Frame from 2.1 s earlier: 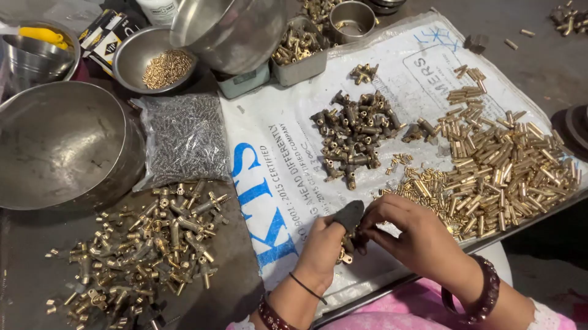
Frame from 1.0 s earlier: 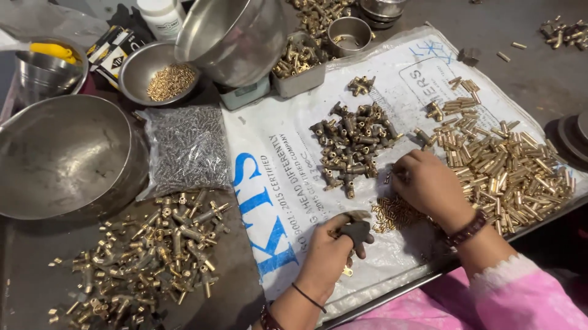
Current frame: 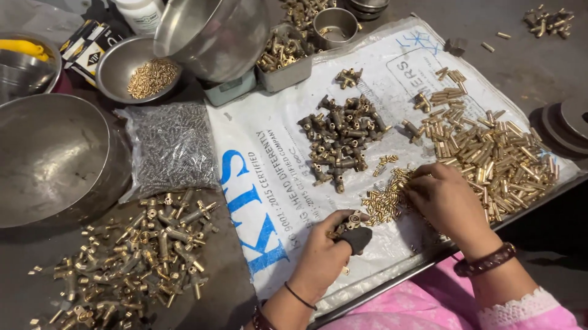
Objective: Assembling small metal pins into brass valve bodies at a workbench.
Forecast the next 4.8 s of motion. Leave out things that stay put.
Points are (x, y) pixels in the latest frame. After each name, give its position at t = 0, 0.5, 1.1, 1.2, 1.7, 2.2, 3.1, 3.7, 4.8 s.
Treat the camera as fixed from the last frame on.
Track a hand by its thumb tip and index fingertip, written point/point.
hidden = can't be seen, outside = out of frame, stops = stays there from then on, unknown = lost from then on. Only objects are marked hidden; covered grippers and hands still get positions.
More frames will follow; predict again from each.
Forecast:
brass valve body: (347, 225) (356, 240) (348, 265) (342, 261) (333, 252) (335, 254) (311, 232) hidden hidden
brass valve body: (413, 131) (413, 131) (413, 131) (413, 131) (413, 131) (413, 131) (390, 137) (357, 225) (367, 189)
left hand: (357, 240)/(361, 218) (370, 254)/(373, 237) (363, 238)/(376, 240) (351, 226)/(368, 231) (328, 204)/(349, 226) (331, 209)/(351, 229) (307, 200)/(326, 213) (319, 250)/(314, 206) (373, 206)/(376, 189)
right hand: (410, 193)/(411, 182) (387, 222)/(378, 213) (377, 238)/(366, 209) (394, 191)/(390, 175) (368, 210)/(366, 204) (359, 232)/(359, 221) (398, 147)/(392, 133) (369, 229)/(359, 199) (391, 185)/(387, 176)

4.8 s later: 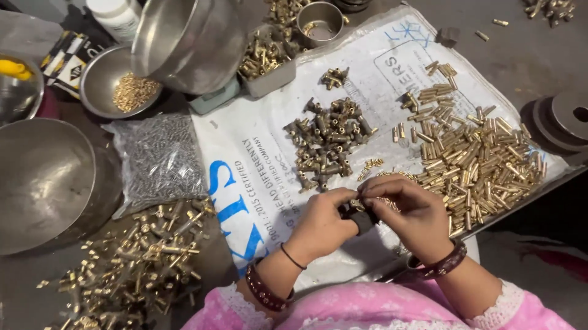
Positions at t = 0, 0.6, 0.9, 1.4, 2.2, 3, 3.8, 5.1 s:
brass valve body: (352, 207) (335, 193) (343, 196) (336, 188) (353, 206) (339, 218) (334, 221) hidden
brass valve body: (411, 102) (411, 102) (411, 102) (411, 102) (411, 102) (411, 102) (411, 102) (334, 208)
brass cylindrical pin: hidden hidden hidden (359, 179) (364, 198) hidden hidden hidden
left hand: (358, 223)/(362, 204) (349, 207)/(354, 195) (345, 215)/(358, 191) (345, 209)/(355, 184) (359, 220)/(367, 200) (342, 194)/(351, 214) (332, 191)/(345, 206) (346, 212)/(354, 205)
right hand: (375, 204)/(371, 195) (387, 140)/(389, 135) (397, 147)/(394, 140) (377, 179)/(370, 166) (379, 193)/(372, 185) (385, 167)/(380, 159) (351, 213)/(352, 204) (364, 183)/(360, 174)

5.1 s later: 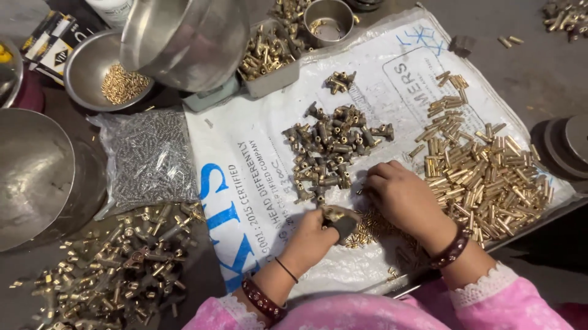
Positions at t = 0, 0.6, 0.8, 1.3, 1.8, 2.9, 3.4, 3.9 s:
brass valve body: (333, 216) (345, 222) (343, 218) (341, 220) (340, 217) (328, 232) (322, 226) (326, 225)
left hand: (346, 226)/(355, 218) (348, 238)/(354, 221) (346, 236)/(347, 213) (345, 234)/(350, 221) (344, 230)/(356, 219) (337, 207)/(344, 223) (323, 193)/(339, 214) (320, 202)/(334, 208)
right hand: (367, 197)/(364, 186) (385, 205)/(385, 184) (367, 217)/(361, 198) (361, 218)/(354, 210) (396, 171)/(392, 158) (362, 184)/(359, 176) (359, 204)/(356, 195) (341, 214)/(338, 203)

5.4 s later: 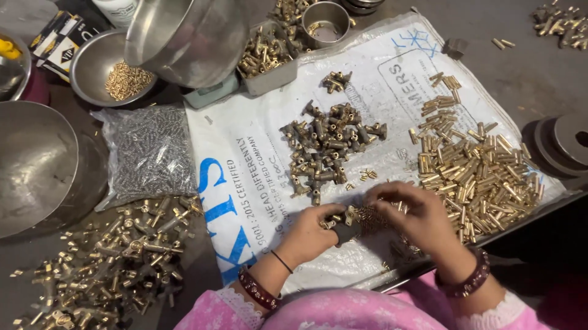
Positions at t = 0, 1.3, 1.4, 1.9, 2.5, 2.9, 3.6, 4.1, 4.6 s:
brass valve body: (340, 217) (327, 209) (330, 212) (335, 208) (331, 214) (319, 229) (314, 224) (314, 227) (138, 217)
left hand: (346, 233)/(350, 214) (338, 219)/(346, 213) (339, 220)/(348, 210) (336, 224)/(348, 213) (334, 229)/(349, 219) (334, 214)/(342, 218) (322, 193)/(335, 202) (321, 198)/(336, 203) (158, 224)/(156, 209)
right hand: (377, 207)/(372, 196) (401, 129)/(406, 117) (418, 138)/(417, 130) (355, 204)/(349, 191) (351, 201)/(349, 197) (368, 187)/(366, 179) (349, 200)/(348, 191) (333, 216)/(334, 205) (375, 189)/(372, 183)

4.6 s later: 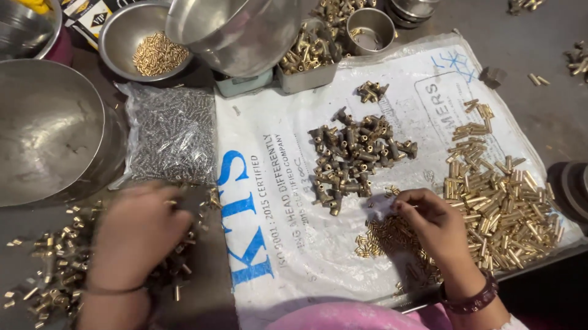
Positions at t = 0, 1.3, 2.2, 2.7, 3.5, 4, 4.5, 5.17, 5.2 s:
brass valve body: hidden (355, 244) (361, 248) (360, 241) (362, 233) (348, 251) (352, 244) (341, 241) (342, 240)
left hand: (182, 211)/(180, 195) (353, 256)/(366, 240) (354, 260)/(365, 238) (361, 254)/(365, 239) (367, 251)/(368, 241) (359, 236)/(368, 246) (358, 228)/(365, 236) (339, 220)/(350, 234) (339, 221)/(349, 235)
right hand: (403, 206)/(400, 200) (391, 223)/(390, 211) (384, 254)/(379, 240) (440, 218)/(435, 204) (381, 228)/(372, 217) (404, 202)/(404, 190) (375, 210)/(379, 203) (362, 239)/(363, 231) (362, 239)/(363, 231)

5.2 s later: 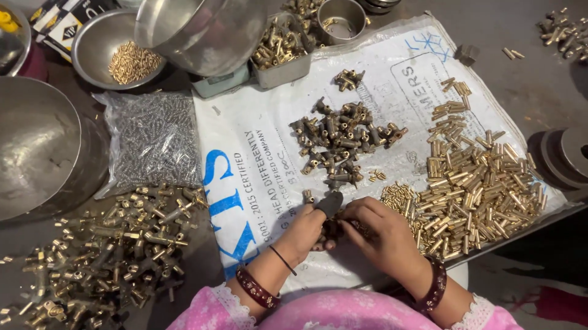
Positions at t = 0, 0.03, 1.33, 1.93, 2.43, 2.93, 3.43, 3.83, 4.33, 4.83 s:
brass valve body: hidden hidden (356, 182) (344, 222) (347, 221) (348, 222) (345, 221) (345, 215) (341, 218) (344, 221)
left hand: (326, 209)/(337, 222) (326, 210)/(337, 223) (342, 231)/(358, 208) (344, 237)/(356, 217) (342, 240)/(352, 216) (346, 237)/(357, 213) (345, 235)/(355, 219) (346, 228)/(356, 214) (349, 229)/(354, 221) (339, 235)/(351, 218)
right hand: (347, 225)/(346, 216) (347, 224)/(346, 216) (377, 182)/(371, 171) (368, 208)/(374, 200) (380, 207)/(376, 197) (370, 229)/(368, 220) (360, 227)/(357, 216) (395, 201)/(384, 186) (390, 228)/(388, 211) (377, 210)/(371, 199)

